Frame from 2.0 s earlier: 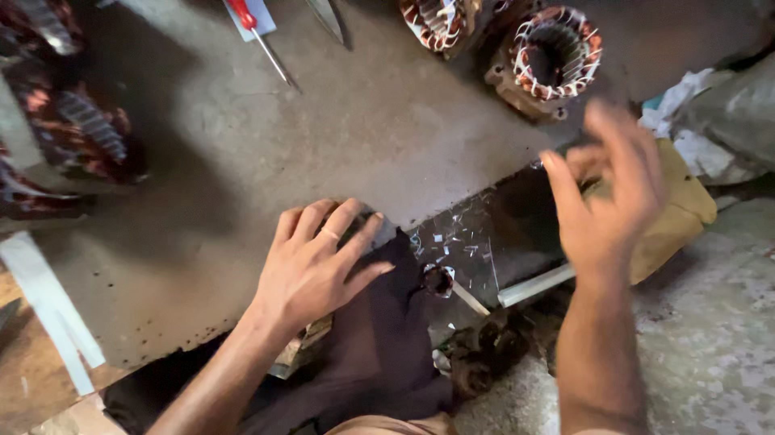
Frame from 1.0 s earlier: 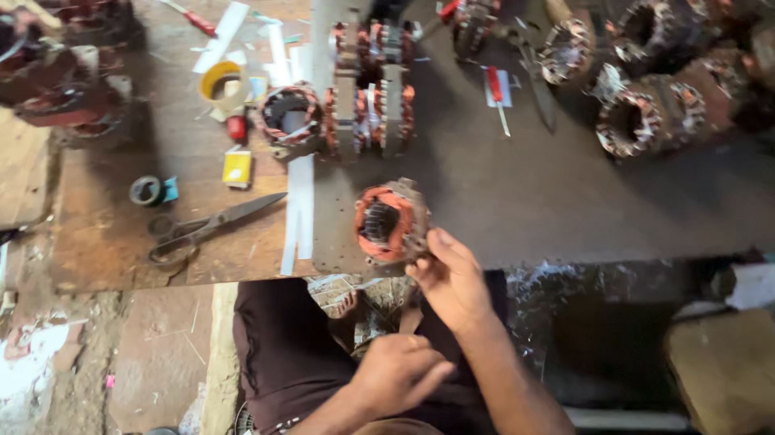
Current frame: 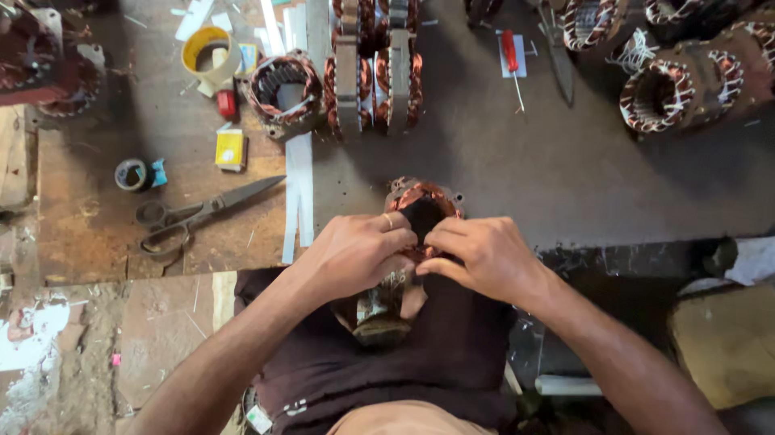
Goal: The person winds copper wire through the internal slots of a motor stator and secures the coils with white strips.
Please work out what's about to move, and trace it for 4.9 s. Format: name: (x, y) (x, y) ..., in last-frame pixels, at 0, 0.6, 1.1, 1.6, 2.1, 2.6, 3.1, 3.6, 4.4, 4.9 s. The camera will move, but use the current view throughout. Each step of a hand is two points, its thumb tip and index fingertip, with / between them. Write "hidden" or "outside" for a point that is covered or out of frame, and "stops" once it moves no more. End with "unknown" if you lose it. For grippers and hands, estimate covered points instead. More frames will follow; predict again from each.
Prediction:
left hand: (407, 267)/(407, 244) (407, 257)/(403, 237) (406, 274)/(416, 240) (408, 266)/(404, 244) (403, 255)/(397, 237) (399, 258)/(394, 242) (407, 258)/(408, 237) (401, 269)/(393, 232) (404, 261)/(402, 242) (401, 258)/(391, 235)
right hand: (422, 270)/(431, 247) (423, 261)/(425, 240) (460, 259)/(435, 240) (419, 269)/(428, 244) (414, 277)/(417, 241) (440, 265)/(419, 235) (414, 258)/(424, 237) (433, 255)/(418, 234) (418, 261)/(425, 241) (426, 268)/(415, 238)

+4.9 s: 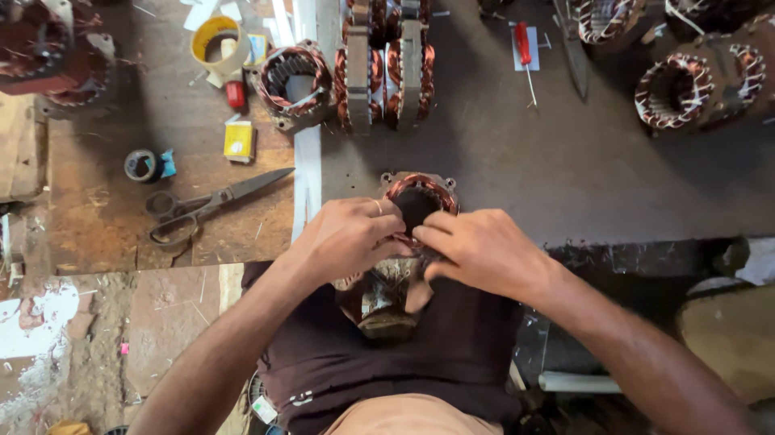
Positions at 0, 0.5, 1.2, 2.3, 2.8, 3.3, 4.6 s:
copper-wound motor stator: (419, 210) (418, 209) (420, 205) (423, 208) (426, 202) (406, 213) (402, 212)
left hand: (407, 254)/(398, 231) (405, 257)/(401, 230) (406, 249)/(393, 222) (405, 246)/(397, 222) (449, 269)/(437, 213) (400, 284)/(408, 213) (395, 223)/(403, 202)
right hand: (431, 264)/(421, 234) (424, 262)/(425, 229) (427, 262)/(424, 228) (433, 246)/(433, 228) (486, 203)/(492, 185) (459, 245)/(449, 213) (411, 265)/(424, 236)

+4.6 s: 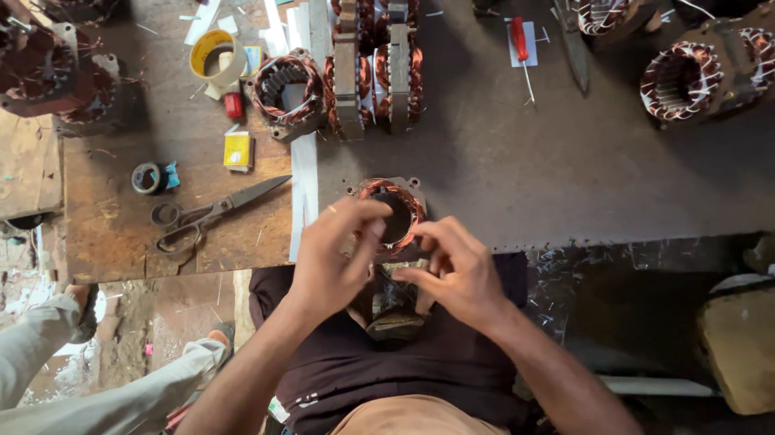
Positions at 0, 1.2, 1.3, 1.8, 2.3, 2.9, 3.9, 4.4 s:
left hand: (378, 229)/(385, 208) (421, 219)/(431, 205) (423, 201)/(427, 192) (411, 246)/(400, 231) (401, 250)/(390, 242) (393, 249)/(384, 241) (392, 260)/(390, 247) (410, 278)/(414, 257)
right hand: (402, 270)/(414, 240) (443, 205)/(443, 198) (468, 196)/(470, 189) (440, 228)/(433, 227) (460, 220)/(454, 221) (439, 339)/(432, 346) (470, 204)/(458, 209) (457, 288)/(445, 293)

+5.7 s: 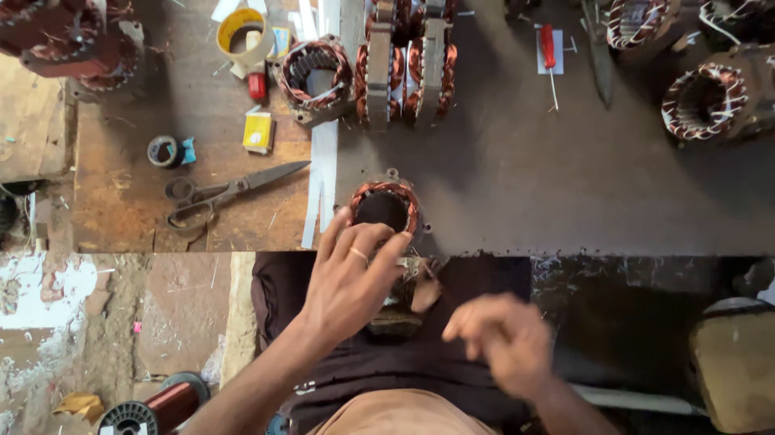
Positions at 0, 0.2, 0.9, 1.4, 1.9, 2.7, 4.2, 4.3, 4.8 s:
left hand: (394, 268)/(409, 236) (407, 294)/(424, 264) (414, 305)/(426, 272) (394, 304)/(396, 303) (408, 257)/(408, 238) (407, 259)/(398, 247) (426, 362)/(446, 352) outside/(385, 431) (433, 228)/(430, 226)
right hand: (474, 316)/(472, 323) (463, 337)/(461, 335) (451, 327)/(438, 326) (422, 214)/(423, 213) (426, 249)/(417, 243) (419, 372)/(414, 368) (464, 227)/(456, 219) (436, 228)/(437, 222) (460, 214)/(460, 220)

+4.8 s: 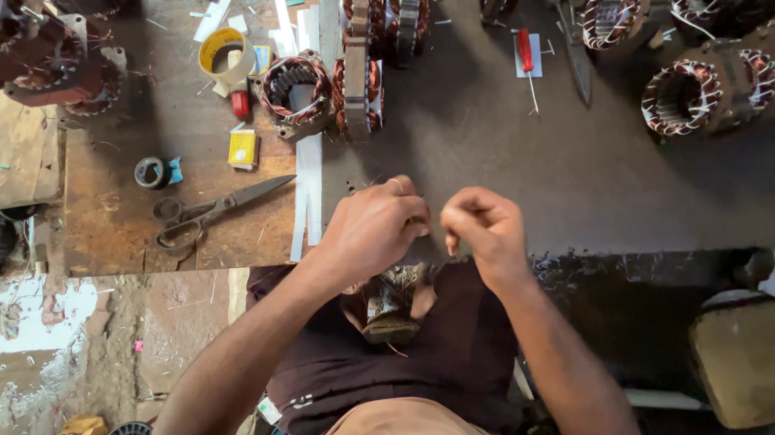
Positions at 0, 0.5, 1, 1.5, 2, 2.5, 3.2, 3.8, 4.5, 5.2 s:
copper-wound motor stator: (385, 221) (378, 228) (379, 228) (381, 222) (373, 221) (372, 219) (371, 219) stops
left hand: (422, 227)/(419, 224) (396, 185)/(408, 164) (409, 206)/(422, 195) (403, 215)/(376, 169) (382, 262)/(421, 207) (391, 268)/(387, 205) (403, 268)/(410, 237) (406, 293)/(401, 291) (389, 262)/(380, 255) (376, 261)/(384, 229)
right hand: (448, 211)/(448, 217) (428, 219)/(424, 217) (467, 211)/(457, 214) (444, 222)/(439, 219) (561, 237)/(549, 240) (445, 252)/(433, 258) (439, 352)/(438, 349) (417, 230)/(412, 231) (492, 210)/(485, 215) (468, 254)/(461, 251)

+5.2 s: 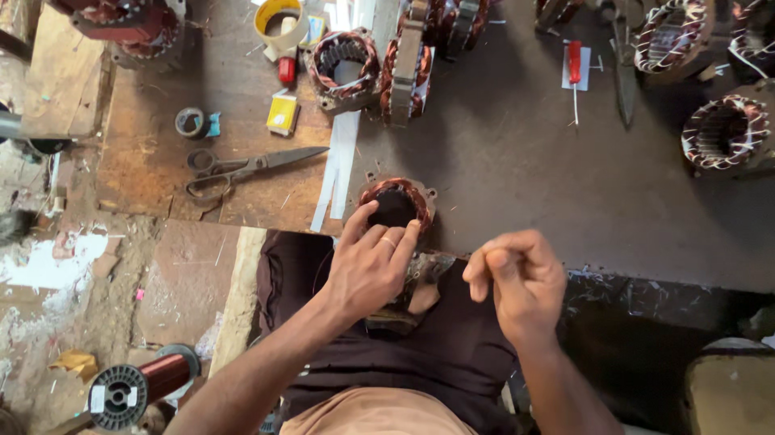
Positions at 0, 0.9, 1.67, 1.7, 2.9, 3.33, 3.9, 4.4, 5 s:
left hand: (400, 248)/(414, 218) (405, 249)/(405, 236) (421, 323)/(417, 320) (419, 338)/(414, 338) (397, 257)/(445, 216) (391, 262)/(417, 207) (438, 356)/(455, 333) (435, 224)/(462, 192) (404, 192)/(407, 169)
right hand: (498, 255)/(491, 251) (412, 279)/(407, 283) (433, 253)/(450, 217) (432, 252)/(448, 220) (465, 282)/(457, 283) (515, 260)/(498, 271) (481, 260)/(479, 248) (499, 215)/(488, 220) (434, 230)/(437, 225)

